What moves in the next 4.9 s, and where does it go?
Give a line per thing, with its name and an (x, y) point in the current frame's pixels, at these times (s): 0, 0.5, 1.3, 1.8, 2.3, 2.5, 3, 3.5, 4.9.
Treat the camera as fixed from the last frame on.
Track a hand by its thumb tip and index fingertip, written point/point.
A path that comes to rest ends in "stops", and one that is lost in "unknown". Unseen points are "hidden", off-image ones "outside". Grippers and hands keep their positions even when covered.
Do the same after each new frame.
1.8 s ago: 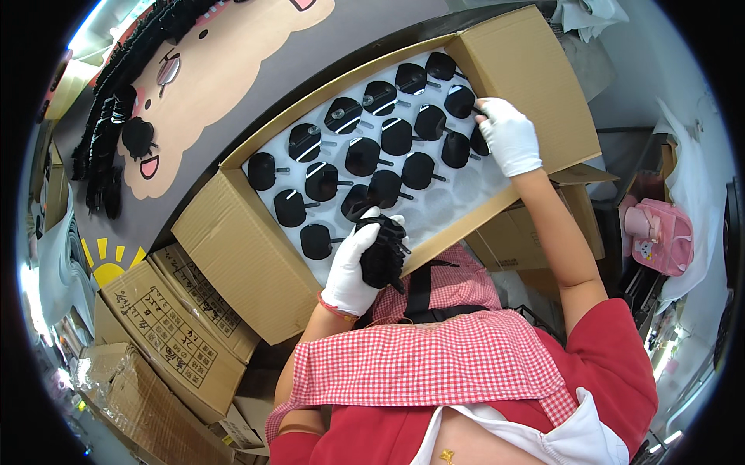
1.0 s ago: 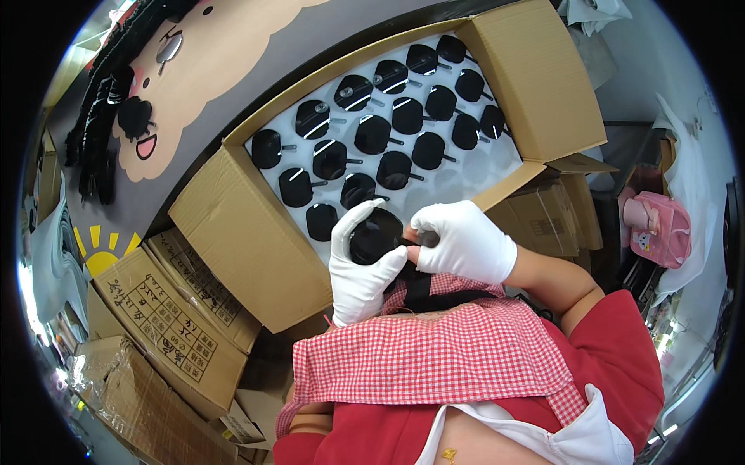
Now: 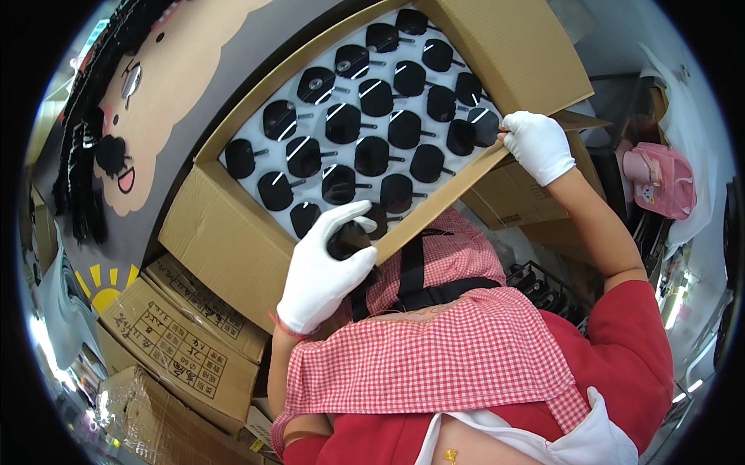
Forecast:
stack of black sunglass lenses: (350, 242) (416, 140) (438, 118) (375, 168) (348, 208) (346, 199) (339, 195) (340, 221) (351, 188)
translucent white foam sheet: hidden outside outside outside (388, 132) (370, 142) (356, 139) stops
black lens with tab: (483, 126) (488, 112) (488, 112) hidden hidden hidden hidden hidden hidden
black lens with tab: hidden hidden hidden hidden hidden hidden hidden (298, 170) (410, 28)
left hand: (369, 251)/(361, 206) (434, 135)/(424, 113) (448, 101)/(426, 84) (341, 142)/(360, 110) (313, 175)/(327, 155) (311, 167)/(309, 160) (295, 176)/(293, 161) (323, 189)/(297, 172) (360, 174)/(322, 142)
right hand: (501, 134)/(506, 130) outside outside (493, 91)/(485, 80) (371, 115)/(344, 76) (360, 100)/(352, 54) (346, 160)/(346, 124) (314, 175)/(322, 165) (368, 192)/(375, 176)

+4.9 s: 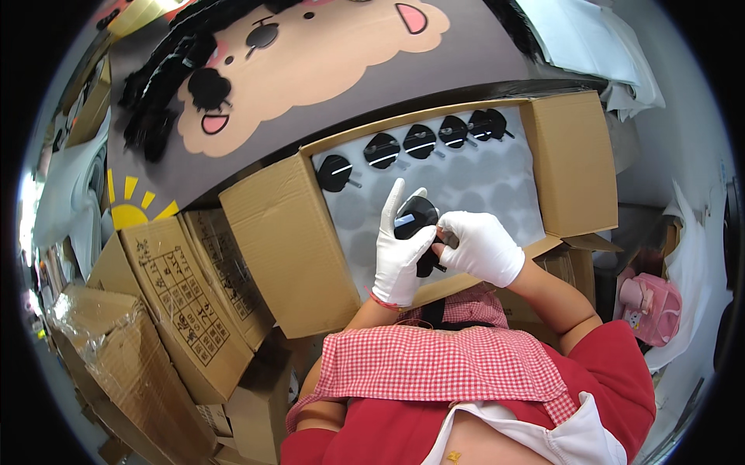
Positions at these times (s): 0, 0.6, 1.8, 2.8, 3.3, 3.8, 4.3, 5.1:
stack of black sunglass lenses: (420, 238) (392, 282) (435, 256) (404, 292) (447, 259) (312, 296) (400, 296) (452, 186)
black lens with tab: (416, 217) (384, 192) (518, 162) stops
black lens with tab: hidden hidden hidden (503, 197) (527, 191) (527, 191) (527, 191) hidden
black lens with tab: hidden hidden hidden hidden hidden (383, 282) (502, 234) hidden
left hand: (433, 231)/(411, 192) (375, 249)/(383, 238) (425, 228)/(420, 210) (400, 268)/(402, 249) (457, 251)/(449, 224) (319, 275)/(310, 256) (416, 293)/(416, 272) (443, 164)/(440, 155)
right hand: (432, 248)/(440, 236) (406, 204)/(410, 199) (455, 257)/(458, 241) (515, 211)/(520, 206) (465, 277)/(468, 270) (410, 290)/(416, 284) (517, 245)/(520, 244) (478, 195)/(478, 180)

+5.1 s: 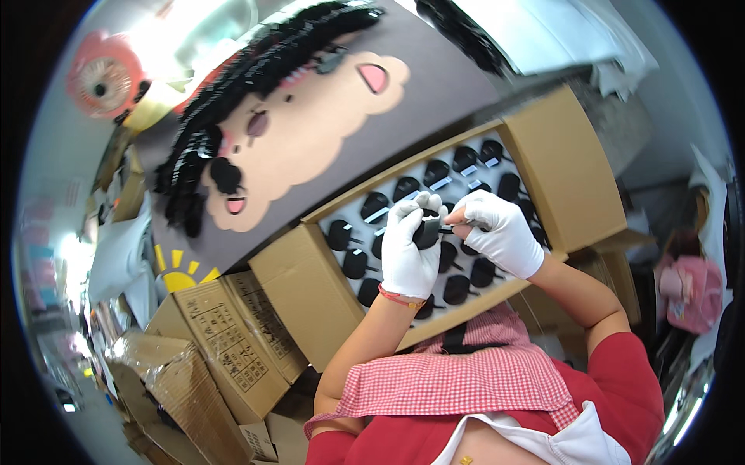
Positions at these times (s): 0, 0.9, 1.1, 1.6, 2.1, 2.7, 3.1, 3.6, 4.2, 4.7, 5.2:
long row of black lenses: hidden (192, 168) (194, 168) (198, 158) (203, 155) (274, 117) (354, 121) (334, 132) (327, 137) stops
left hand: (417, 213)/(412, 206) (192, 195)/(184, 196) (188, 185)/(184, 186) (195, 171)/(192, 174) (196, 164)/(191, 162) (254, 126)/(249, 123) (331, 129)/(318, 117) (287, 161)/(284, 151) (438, 94)/(415, 83) (431, 80)/(407, 59) (441, 94)/(399, 61)
right hand: (455, 234)/(449, 221) (199, 157)/(194, 132) (196, 161)/(198, 128) (210, 157)/(196, 139) (196, 152)/(194, 138) (268, 116)/(266, 104) (350, 119)/(345, 99) (352, 107)/(354, 97) (416, 62)/(423, 61) (404, 69)/(405, 59) (414, 99)/(408, 75)

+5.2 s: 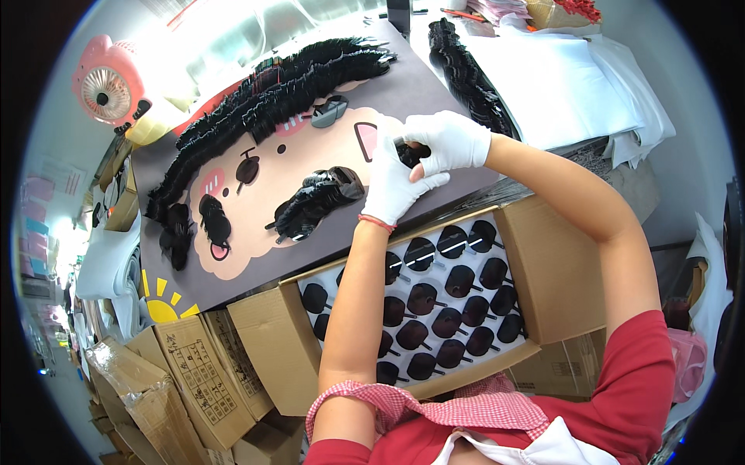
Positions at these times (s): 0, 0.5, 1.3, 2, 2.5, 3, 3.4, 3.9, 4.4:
translucent white foam sheet: (549, 88) (549, 88) (558, 88) (481, 293) (409, 320) (407, 311) stops
stack of black sunglass lenses: (411, 152) (425, 205) (461, 323) (320, 370) (366, 366) (375, 353) (369, 359) (375, 352) (399, 346)
black lens with tab: hidden hidden hidden hidden hidden (356, 341) (327, 304) (444, 243) (473, 242)
left hand: (440, 171)/(401, 127) (399, 182)/(384, 167) (433, 291)/(466, 272) (279, 346)/(303, 326) (345, 339)/(357, 324) (373, 334)/(365, 310) (360, 338)/(352, 312) (359, 324)/(364, 305) (379, 316)/(383, 299)
right hand: (409, 174)/(408, 144) (426, 176)/(428, 171) (547, 136)/(545, 131) (456, 367)/(456, 357) (413, 312)/(401, 277) (388, 344)/(395, 336) (351, 308)/(358, 301) (460, 252)/(467, 244) (416, 338)/(424, 320)

